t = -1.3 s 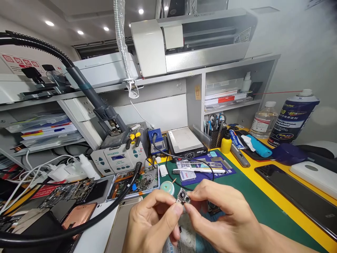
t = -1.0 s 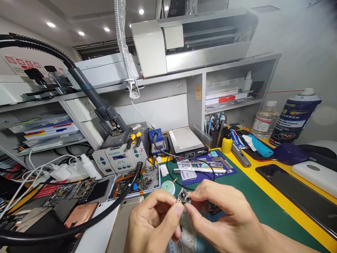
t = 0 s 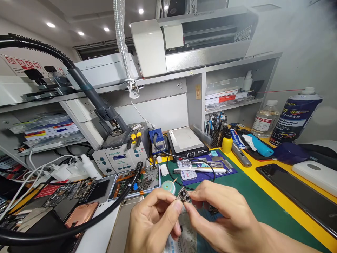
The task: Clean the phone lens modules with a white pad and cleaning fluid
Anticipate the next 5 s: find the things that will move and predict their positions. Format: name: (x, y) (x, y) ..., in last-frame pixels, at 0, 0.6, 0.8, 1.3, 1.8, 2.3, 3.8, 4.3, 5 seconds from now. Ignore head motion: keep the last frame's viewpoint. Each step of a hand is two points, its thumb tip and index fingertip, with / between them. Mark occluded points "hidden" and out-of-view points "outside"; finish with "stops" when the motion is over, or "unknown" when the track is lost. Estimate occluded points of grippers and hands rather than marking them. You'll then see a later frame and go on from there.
small dual-lens phone camera module: (184, 195) (184, 195) (183, 194) (183, 196) (183, 196) (183, 194) (189, 207) (187, 208) (181, 194)
right hand: (191, 204)/(190, 206) (191, 204)/(192, 209) (192, 203)/(193, 208) (190, 207)/(191, 212) (190, 205)/(192, 211) (191, 203)/(190, 207) (194, 207)/(184, 199) (194, 207)/(181, 203) (191, 204)/(185, 200)

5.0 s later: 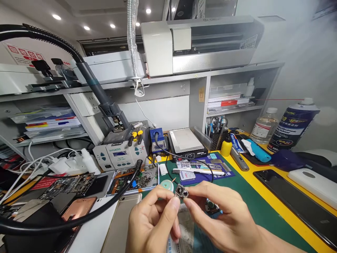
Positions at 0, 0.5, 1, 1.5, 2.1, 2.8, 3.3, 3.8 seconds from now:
small dual-lens phone camera module: (182, 192) (180, 194) (179, 193) (180, 193) (181, 193) (183, 191) (183, 187) (188, 219)
left hand: (181, 195)/(179, 209) (184, 196)/(184, 208) (183, 194)/(183, 211) (185, 198)/(185, 207) (180, 197)/(181, 204) (180, 191)/(176, 206) (156, 184)/(160, 195) (159, 189)/(159, 203)
right hand: (191, 202)/(186, 198) (189, 203)/(182, 198) (189, 205)/(183, 199) (187, 199)/(181, 201) (188, 198)/(183, 199) (191, 201)/(186, 197) (191, 192)/(187, 196) (201, 219)/(193, 214)

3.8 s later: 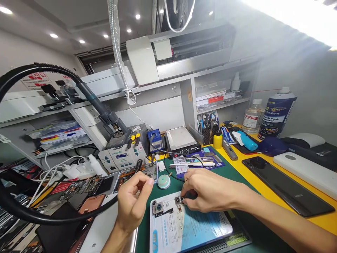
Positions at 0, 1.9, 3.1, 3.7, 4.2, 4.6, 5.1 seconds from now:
small white cleaning pad: (157, 157) (157, 157) hidden (173, 182) (176, 186) stops
left hand: (151, 179)/(152, 190) (156, 186)/(149, 205) (164, 156)/(162, 150) (168, 183)/(170, 188) (172, 195)/(174, 184) (169, 197)/(177, 188) (168, 198)/(175, 186)
right hand: (189, 201)/(184, 199) (188, 205)/(184, 204) (191, 145)/(192, 151) (184, 188)/(173, 173) (177, 194)/(175, 193) (176, 195)/(174, 194) (177, 194)/(171, 190)

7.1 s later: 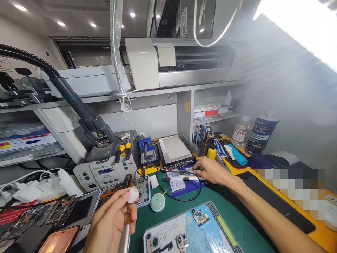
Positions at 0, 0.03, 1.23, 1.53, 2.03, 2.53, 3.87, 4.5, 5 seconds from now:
small white cleaning pad: (133, 195) (133, 195) (135, 204) (133, 203) (135, 204) (141, 206) (146, 217) (147, 221) (149, 223)
long steel tweezers: (182, 171) (182, 171) (188, 160) (196, 174) (208, 167) (205, 164) (199, 211) (186, 226) (189, 226)
left hand: (133, 191)/(135, 191) (134, 191)/(135, 191) (134, 199)/(137, 201) (133, 197)/(139, 199) (135, 200)/(139, 198) (140, 202)/(140, 200) (144, 205)/(154, 213) (147, 208)/(154, 215) (147, 210)/(155, 217)
right hand: (193, 169)/(193, 166) (193, 170)/(192, 167) (206, 158)/(206, 165) (207, 169)/(210, 172) (215, 157)/(220, 161) (200, 168)/(202, 170) (180, 217)/(172, 207) (172, 237)/(163, 217) (172, 238)/(163, 221)

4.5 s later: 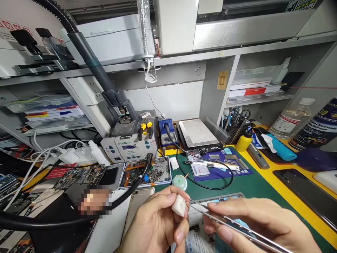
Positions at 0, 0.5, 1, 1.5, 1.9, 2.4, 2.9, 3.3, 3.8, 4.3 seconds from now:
small white cleaning pad: (179, 205) (180, 208) (181, 208) (181, 207) (184, 204) (185, 209) (187, 209) (186, 204) stops
long steel tweezers: (242, 229) (247, 230) (249, 230) (251, 230) (256, 226) (262, 223) (258, 211) (267, 215) (258, 229) (258, 231)
left hand: (176, 191)/(188, 201) (176, 193)/(188, 203) (177, 193)/(188, 203) (178, 193)/(189, 202) (180, 202)/(190, 194) (189, 214)/(191, 207) (189, 214)/(191, 211) (188, 210)/(190, 199) stops
right hand: (214, 232)/(209, 210) (215, 234)/(210, 217) (213, 229)/(208, 217) (213, 225)/(205, 218) (214, 217)/(206, 214) (212, 215)/(204, 215) (215, 210)/(208, 212) (218, 210)/(211, 211) (221, 223)/(214, 215) (221, 224)/(212, 214)

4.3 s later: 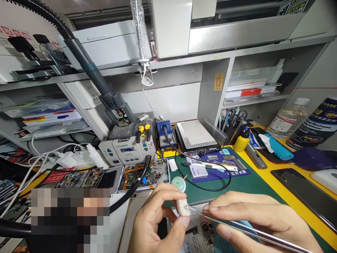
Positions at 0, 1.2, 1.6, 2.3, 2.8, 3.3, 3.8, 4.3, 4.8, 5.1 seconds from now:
small white cleaning pad: (183, 207) (184, 209) (184, 208) (182, 203) (183, 204) (185, 206) (184, 204) (181, 200) (182, 201) (184, 202)
long steel tweezers: (253, 233) (256, 228) (255, 228) (257, 224) (257, 225) (259, 228) (259, 226) (261, 221) (260, 225) (258, 228)
left hand: (184, 214)/(188, 201) (187, 213)/(186, 204) (185, 211)/(187, 204) (188, 209)/(189, 195) (188, 209)/(190, 193) (190, 212)/(192, 195) (190, 211)/(191, 195) (186, 204)/(188, 192) (187, 206)/(188, 193) (189, 208)/(189, 194)
right hand: (217, 226)/(207, 217) (219, 221)/(213, 214) (220, 221)/(213, 215) (223, 216)/(214, 212) (224, 219)/(216, 214) (221, 222)/(214, 214) (224, 218)/(216, 213) (225, 213)/(219, 207) (222, 218)/(217, 214) (221, 220)/(215, 218)

